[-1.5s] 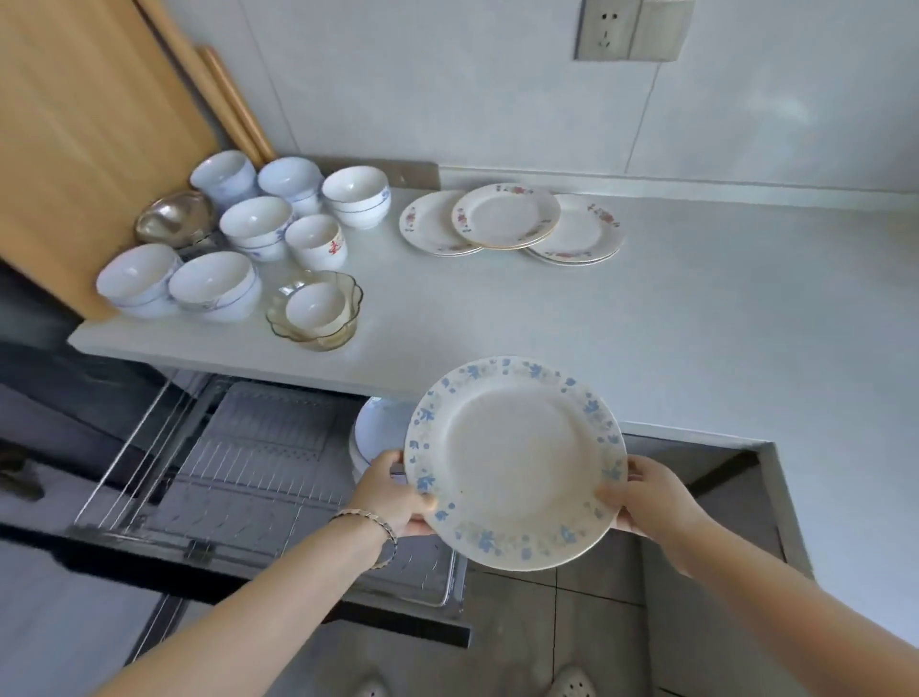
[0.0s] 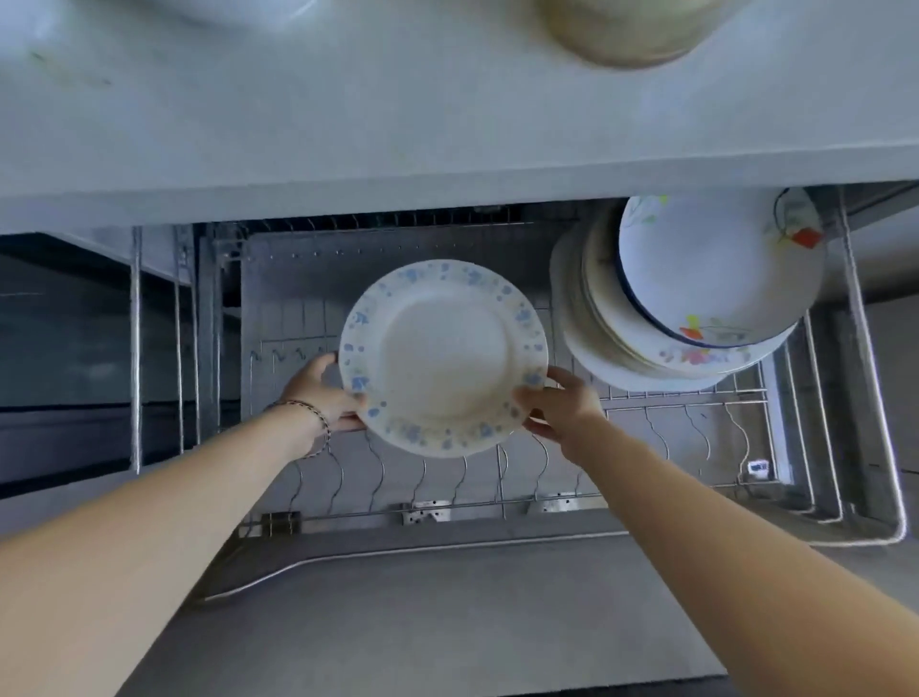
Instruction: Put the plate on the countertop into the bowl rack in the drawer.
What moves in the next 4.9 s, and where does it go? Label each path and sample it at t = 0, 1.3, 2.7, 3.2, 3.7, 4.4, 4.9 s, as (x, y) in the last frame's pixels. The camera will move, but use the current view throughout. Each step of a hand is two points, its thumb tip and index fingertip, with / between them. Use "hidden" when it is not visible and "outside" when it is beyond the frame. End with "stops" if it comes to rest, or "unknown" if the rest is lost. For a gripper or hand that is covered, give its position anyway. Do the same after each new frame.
white plate with blue flowers: (444, 358) (468, 319) (590, 268) stops
left hand: (370, 405)/(349, 357) (392, 369)/(380, 334) unknown
right hand: (515, 399)/(525, 373) (552, 359)/(554, 344) unknown

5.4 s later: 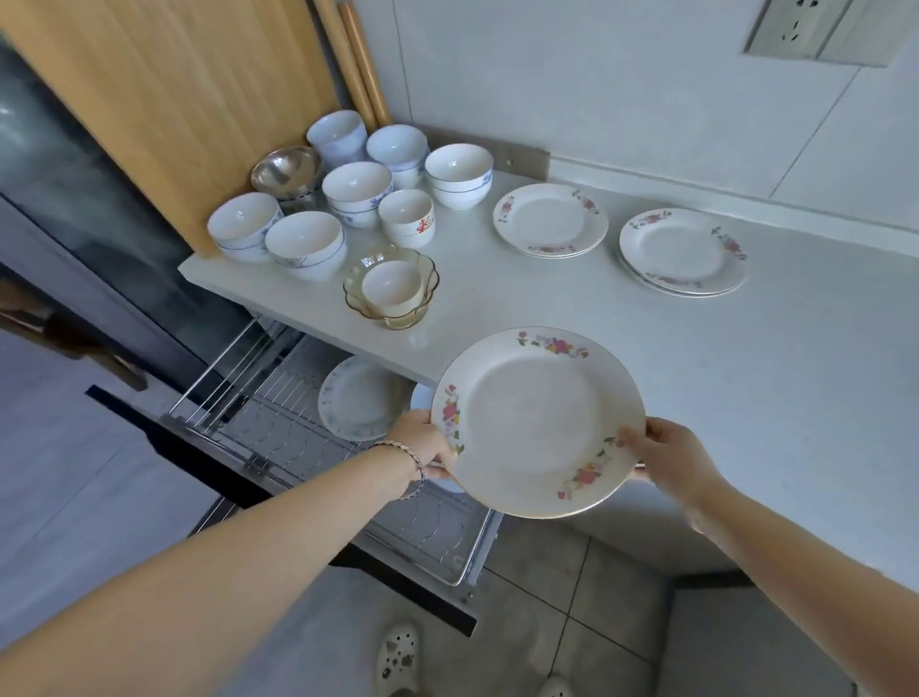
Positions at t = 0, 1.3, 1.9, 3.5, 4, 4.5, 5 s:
white plate with pink flowers: (537, 421) (340, 412) (362, 396) (348, 374) stops
left hand: (448, 466)/(463, 441) (301, 411)/(312, 404) (323, 399)/(333, 387) (322, 389)/(332, 398) (453, 397)/(472, 413) (622, 402)/(639, 416) (648, 304)/(652, 299)
right hand: (624, 431)/(609, 435) (375, 445)/(376, 439) (391, 424)/(391, 426) (377, 441)/(361, 439) (525, 463)/(526, 463) (771, 475)/(749, 475) (799, 343)/(767, 346)

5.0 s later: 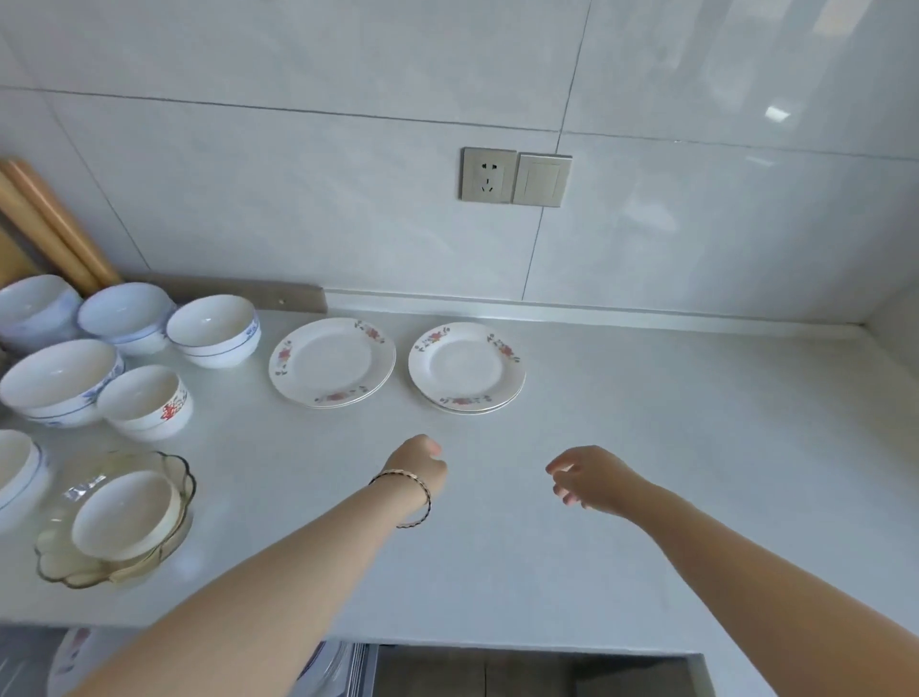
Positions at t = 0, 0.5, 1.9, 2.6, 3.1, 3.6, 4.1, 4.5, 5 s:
stack of pink-flowered plates: (467, 366) (469, 367) outside outside outside (127, 658) (149, 642) (149, 642) (153, 652)
left hand: (431, 465)/(437, 450) (429, 406)/(415, 408) outside outside outside (32, 692)/(50, 671) (55, 665)/(75, 642) outside/(69, 671) outside
right hand: (565, 475)/(544, 478) (516, 365)/(526, 367) outside outside outside outside/(161, 689) (175, 675)/(201, 662) outside/(167, 691) outside

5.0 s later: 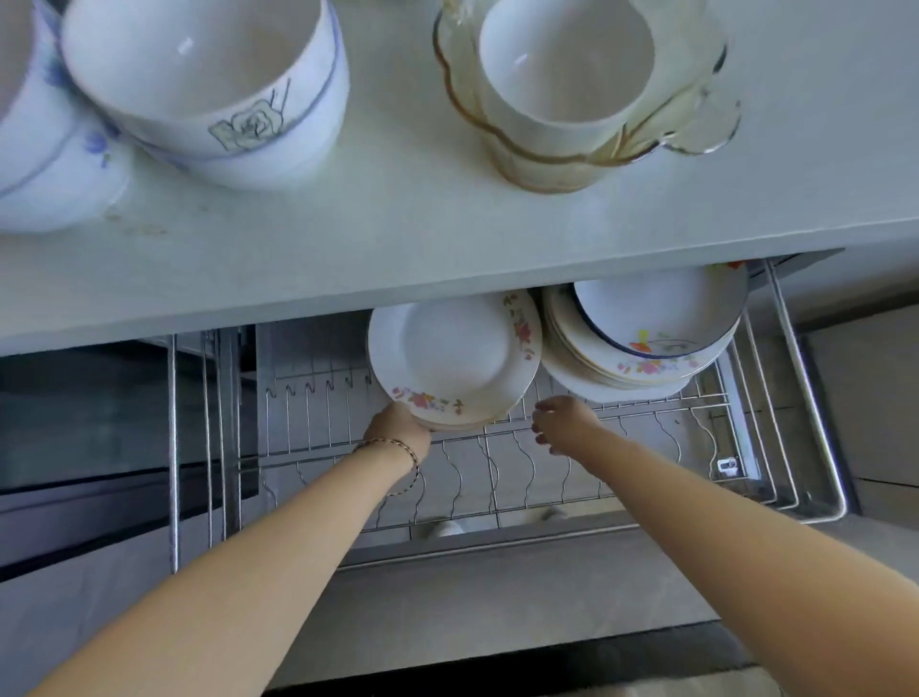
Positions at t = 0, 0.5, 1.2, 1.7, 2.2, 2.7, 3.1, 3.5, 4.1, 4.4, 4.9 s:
stack of pink-flowered plates: outside outside outside outside outside outside outside hidden (888, 638) (573, 513) (441, 403)
left hand: (412, 426)/(418, 416) (841, 316)/(836, 312) outside outside outside outside outside outside outside/(609, 630) (430, 579)/(425, 515) (378, 445)/(375, 410)
right hand: (535, 416)/(531, 412) outside outside outside outside outside outside outside (806, 493)/(757, 470) (650, 461)/(621, 447) (537, 418)/(532, 407)

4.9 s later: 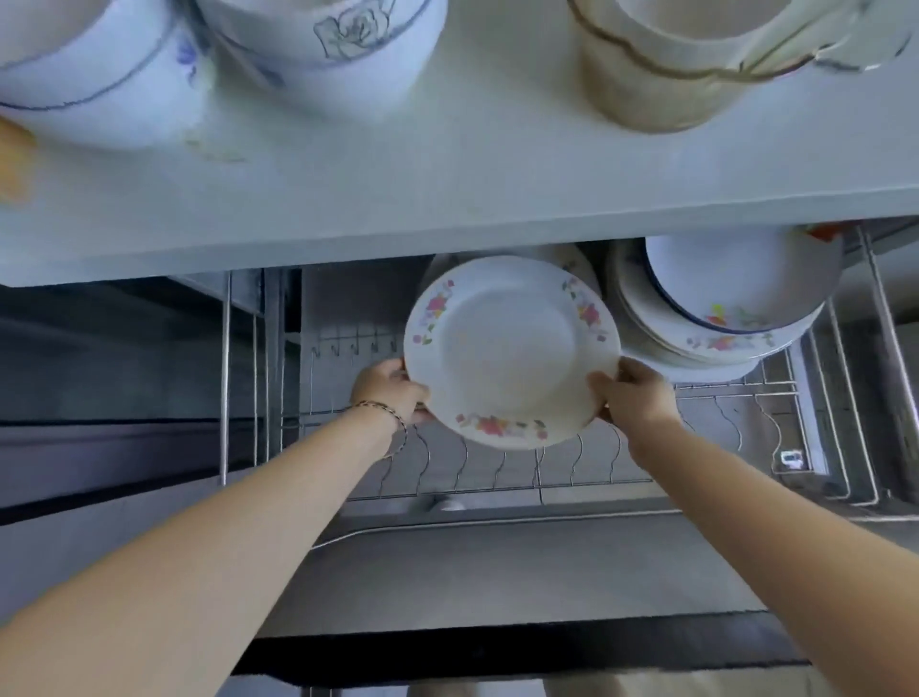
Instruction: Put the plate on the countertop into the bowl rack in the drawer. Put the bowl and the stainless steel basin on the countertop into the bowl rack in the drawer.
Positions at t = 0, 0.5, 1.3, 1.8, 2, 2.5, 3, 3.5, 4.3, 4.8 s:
stack of pink-flowered plates: (511, 352) (505, 320) (509, 312) (465, 318) stops
scalloped glass dish with small white bowl: (689, 50) (689, 50) (689, 50) (689, 50) (689, 50) (662, 42) (546, 377) (424, 399) (346, 312) (342, 319)
left hand: (428, 401)/(424, 367) (418, 357)/(418, 338) (459, 373)/(434, 333) (484, 346)/(499, 337) (540, 188)/(550, 158) (508, 152)/(492, 118) (474, 487)/(474, 370) (211, 376)/(172, 372) (225, 439)/(233, 423) (229, 461)/(239, 447)
right hand: (598, 383)/(591, 373) (578, 358)/(590, 366) (586, 352)/(573, 346) (622, 369)/(620, 388) (747, 168)/(766, 195) (716, 100)/(712, 69) (669, 472)/(643, 362) (443, 483)/(446, 417) (372, 355)/(392, 316) (377, 341)/(387, 332)

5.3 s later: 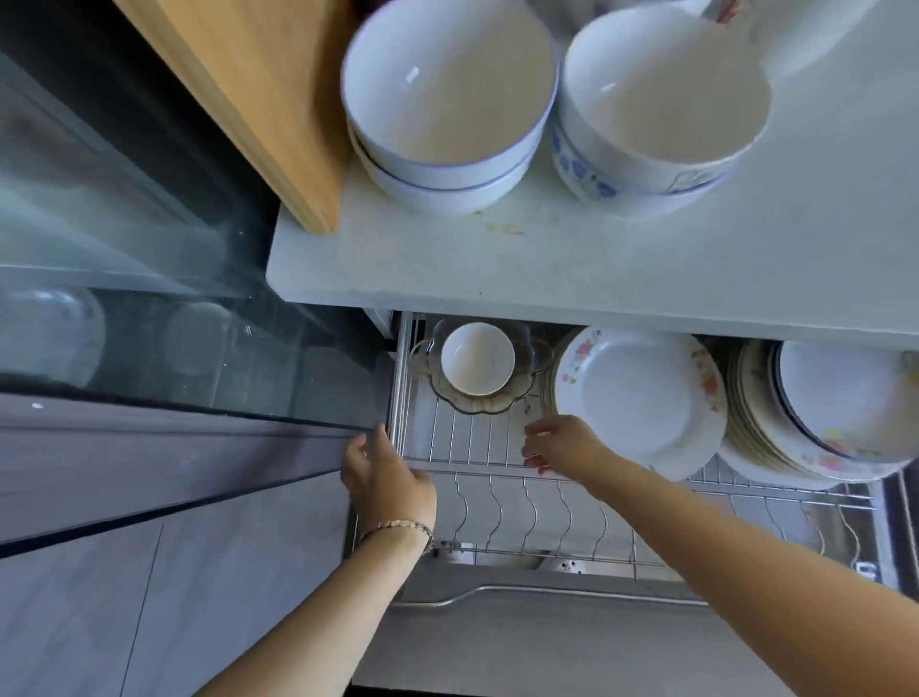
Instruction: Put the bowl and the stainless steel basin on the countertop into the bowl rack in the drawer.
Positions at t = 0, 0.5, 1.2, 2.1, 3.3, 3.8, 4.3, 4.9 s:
stack of white bowls with rose drawing: (661, 109) (629, 138) outside (850, 558) (916, 566) stops
stack of blue-rimmed white bowls: (449, 101) (449, 101) (449, 101) (449, 101) (449, 101) (449, 101) (451, 116) outside
left hand: (401, 469)/(380, 423) (640, 149)/(599, 150) outside (817, 558)/(792, 516) (872, 523)/(825, 494) (653, 255)/(661, 254) (411, 198)/(388, 187) (797, 342)/(807, 276)
right hand: (531, 446)/(522, 438) (740, 118)/(735, 144) outside outside/(909, 546) outside (891, 274)/(833, 271) (527, 121)/(511, 117) outside

